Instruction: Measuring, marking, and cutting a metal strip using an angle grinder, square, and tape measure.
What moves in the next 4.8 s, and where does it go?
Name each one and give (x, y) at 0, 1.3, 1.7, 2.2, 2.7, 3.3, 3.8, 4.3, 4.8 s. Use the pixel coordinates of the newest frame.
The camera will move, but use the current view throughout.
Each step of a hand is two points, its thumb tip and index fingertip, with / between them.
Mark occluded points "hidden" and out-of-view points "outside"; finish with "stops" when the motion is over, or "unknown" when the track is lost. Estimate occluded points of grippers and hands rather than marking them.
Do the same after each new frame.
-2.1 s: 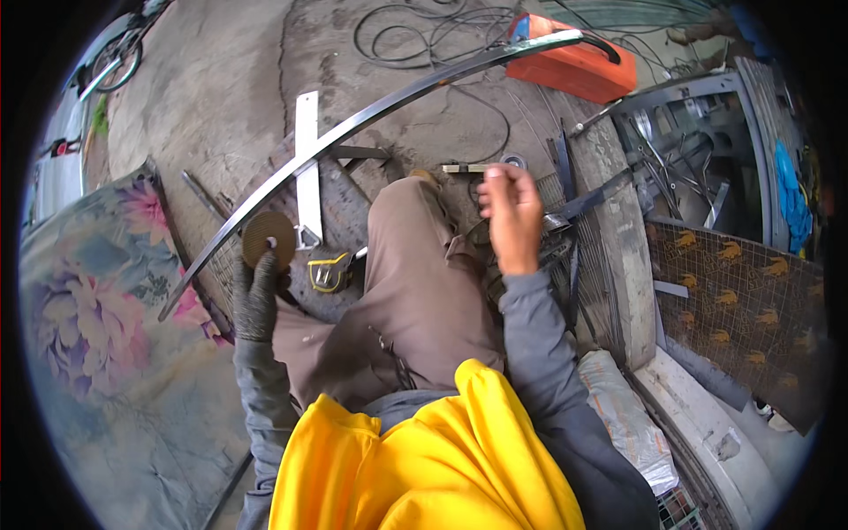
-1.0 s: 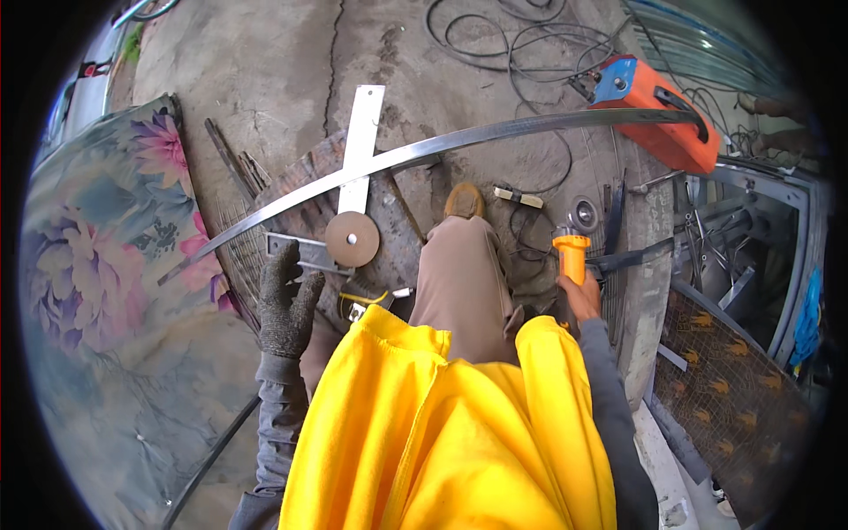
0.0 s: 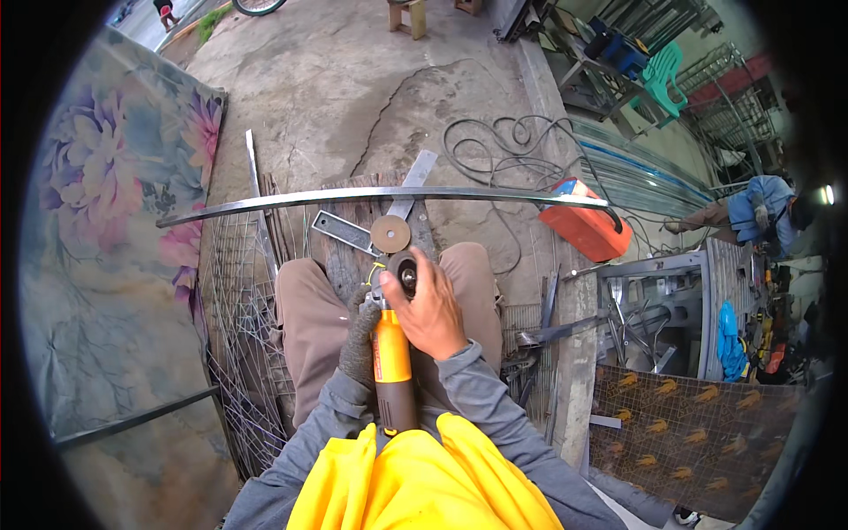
brown cutting disc: (390, 235) (390, 235) (390, 235) (390, 235) (390, 235) (395, 232) (398, 230) (349, 277) (365, 274)
yellow angle grinder: (391, 347) (372, 333) (372, 334) (372, 334) (375, 338) (361, 339) (363, 339) (369, 338) (373, 336)
grey grinding wheel: (403, 274) (356, 272) (357, 272) (358, 273) (357, 268) (345, 262) stops
small metal lock nut: (408, 276) (344, 271) (343, 272) (349, 272) hidden hidden hidden hidden (402, 258)
left hand: (375, 308)/(379, 289) (330, 287)/(359, 279) (335, 285)/(365, 281) (348, 287)/(379, 291) (346, 294)/(387, 303) (338, 300)/(381, 311) (327, 303)/(370, 305) (328, 298)/(378, 301) (334, 295)/(384, 301)
right hand: (388, 276)/(421, 249) (364, 275)/(357, 259) (362, 273)/(348, 258) (351, 275)/(348, 260) (376, 254)/(379, 265) (380, 241)/(399, 225) (405, 223)/(414, 230) (357, 268)/(366, 282) (389, 256)/(398, 245)

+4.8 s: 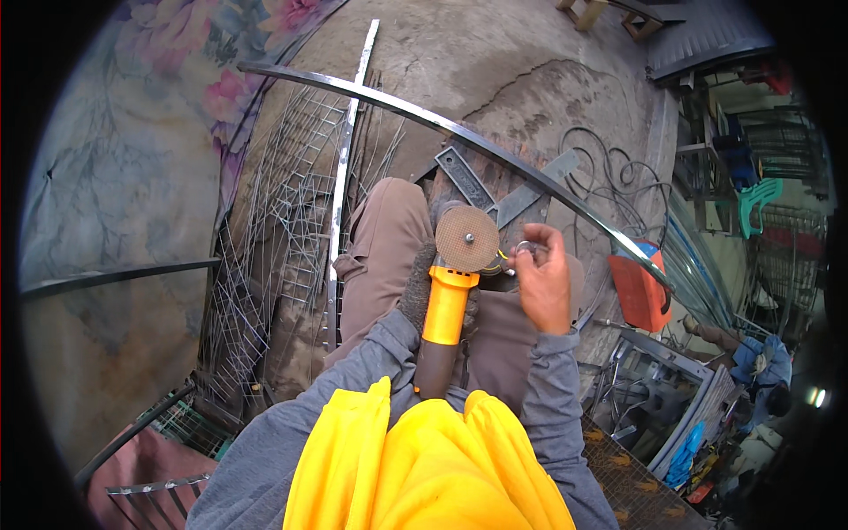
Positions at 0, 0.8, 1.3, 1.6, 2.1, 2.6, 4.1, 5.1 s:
small metal lock nut: (522, 249) (472, 241) (470, 243) (473, 240) (473, 239) (475, 239) (473, 241) (465, 239)
left hand: (423, 242)/(477, 278) (422, 247)/(470, 272) (424, 248)/(470, 271) (425, 245)/(470, 265) (425, 252)/(469, 269) (426, 248)/(467, 263) (421, 257)/(458, 267) (418, 263)/(448, 278)
right hand: (515, 242)/(522, 233) (479, 252)/(473, 229) (479, 257)/(469, 229) (480, 254)/(475, 227) (479, 255)/(476, 229) (480, 253)/(479, 225) (498, 252)/(487, 229) (464, 276)/(467, 216)

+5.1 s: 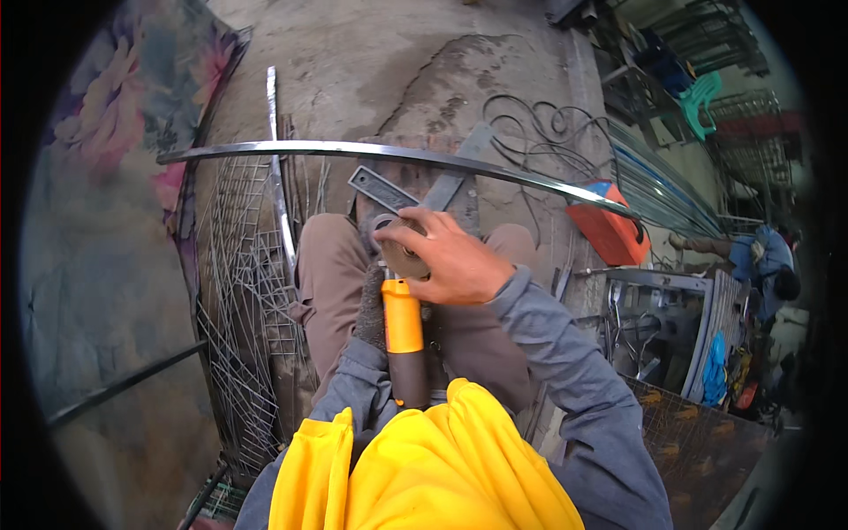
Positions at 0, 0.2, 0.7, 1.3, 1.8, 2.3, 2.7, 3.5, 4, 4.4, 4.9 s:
brown cutting disc: (404, 252) (415, 246) (412, 250) (408, 248) (411, 248) (544, 291) (628, 320) (588, 318) (587, 288) (620, 256) (651, 226)
yellow angle grinder: (403, 318) (401, 318) (408, 319) (405, 318) (402, 317) (501, 311) (571, 356) (567, 354) (580, 334) (603, 302) (617, 271)
small metal lock nut: (412, 246) (413, 245) (420, 248) (416, 248) (412, 247) hidden hidden (588, 319) (586, 288) (618, 256) (651, 225)
long curved metal bar: (404, 154) (404, 154) (404, 154) (404, 154) (404, 154) (404, 154) (404, 154) (428, 157) (445, 165) (468, 162) (471, 154)
right hand: (407, 284)/(389, 227) (408, 279)/(421, 216) (407, 286)/(402, 199) (392, 283)/(410, 215) (392, 283)/(413, 211) (485, 354)/(465, 318) (585, 373)/(549, 339) (564, 350)/(560, 341) (578, 327)/(573, 323) (598, 290)/(594, 287) (613, 262)/(612, 258)

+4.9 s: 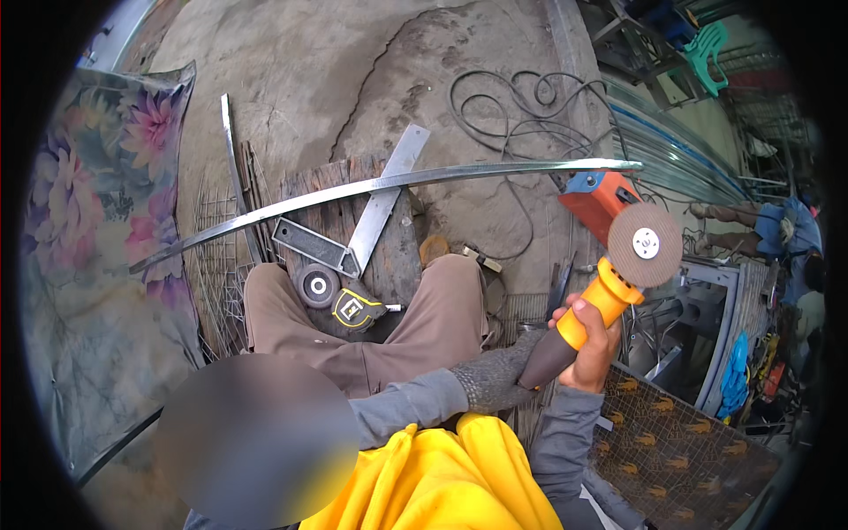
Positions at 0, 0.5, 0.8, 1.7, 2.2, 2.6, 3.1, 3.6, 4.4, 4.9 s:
brown cutting disc: (645, 244) (649, 249) (612, 236) (514, 190) (512, 192) (511, 192) (511, 191) hidden hidden (511, 186)
yellow angle grinder: (596, 305) (598, 307) (586, 298) (542, 240) (540, 240) (540, 240) (540, 239) hidden hidden (543, 231)
small metal lock nut: (645, 242) (651, 247) (611, 235) (511, 191) (508, 192) (508, 192) (507, 192) hidden hidden (506, 187)
long curved metal bar: (378, 183) (378, 183) (403, 179) (397, 187) (396, 187) (395, 187) (394, 187) (389, 188) stops
left hand: (536, 394)/(544, 331) (535, 386)/(553, 324) (443, 198)/(435, 158) (426, 199)/(422, 181) (424, 197)/(424, 180) (424, 198)/(424, 179) (422, 201)/(424, 181) (425, 200)/(425, 184) stops
right hand: (585, 303)/(590, 288) (585, 299)/(587, 286) (569, 291)/(576, 282) (521, 240)/(540, 229) (519, 240)/(539, 231) unknown

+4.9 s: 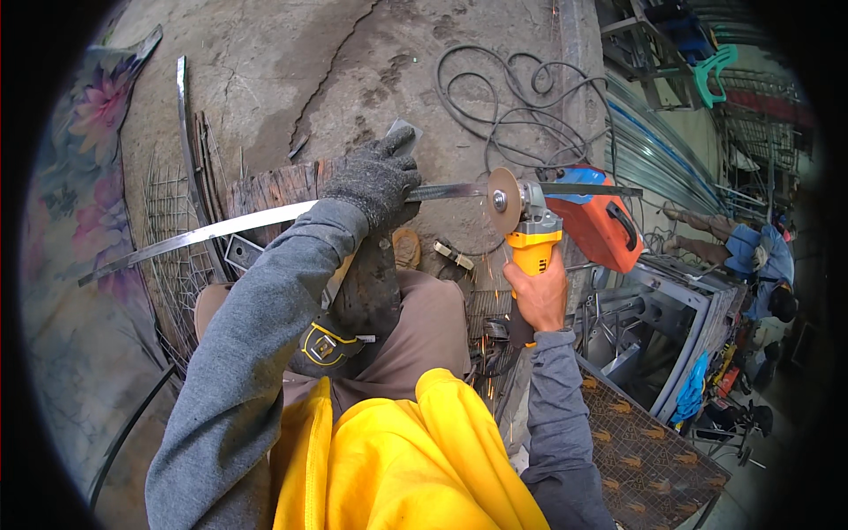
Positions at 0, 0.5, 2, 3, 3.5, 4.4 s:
brown cutting disc: (504, 200) (504, 195) (512, 216) (503, 203) (504, 194) (504, 193)
small metal lock nut: (498, 200) (499, 195) (507, 215) (499, 203) (500, 194) (500, 195)
left hand: (406, 203)/(407, 186) (404, 207)/(407, 188) (422, 199)/(417, 169) stops

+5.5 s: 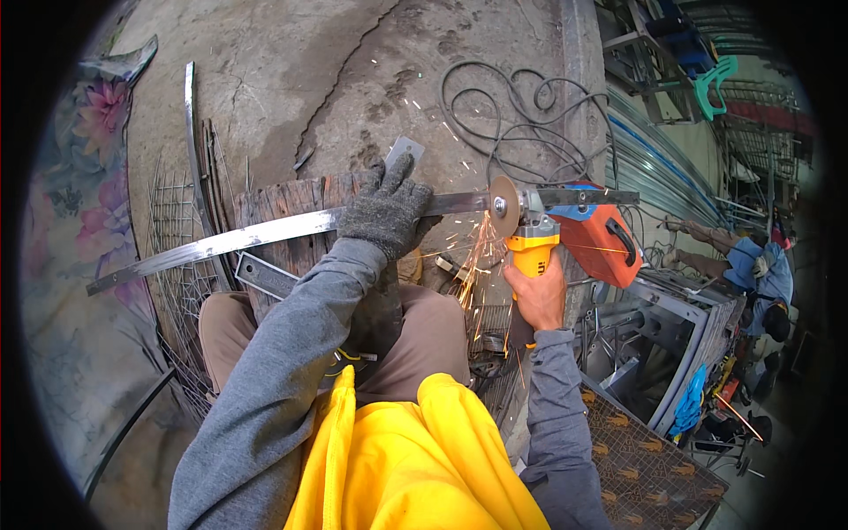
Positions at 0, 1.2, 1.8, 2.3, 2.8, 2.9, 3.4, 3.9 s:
brown cutting disc: (504, 207) (520, 239) (506, 220) (503, 218) stops
yellow angle grinder: (531, 260) (537, 296) (529, 274) (529, 271) stops
small metal lock nut: (500, 207) (514, 240) (502, 220) (499, 218) stops
left hand: (432, 221)/(422, 191) (415, 223)/(418, 196) (418, 220)/(418, 196) (418, 220)/(416, 197) (425, 221)/(418, 197) stops
right hand: (509, 267)/(533, 254) (515, 298)/(535, 283) (507, 278)/(529, 265) (507, 276)/(529, 264) stops

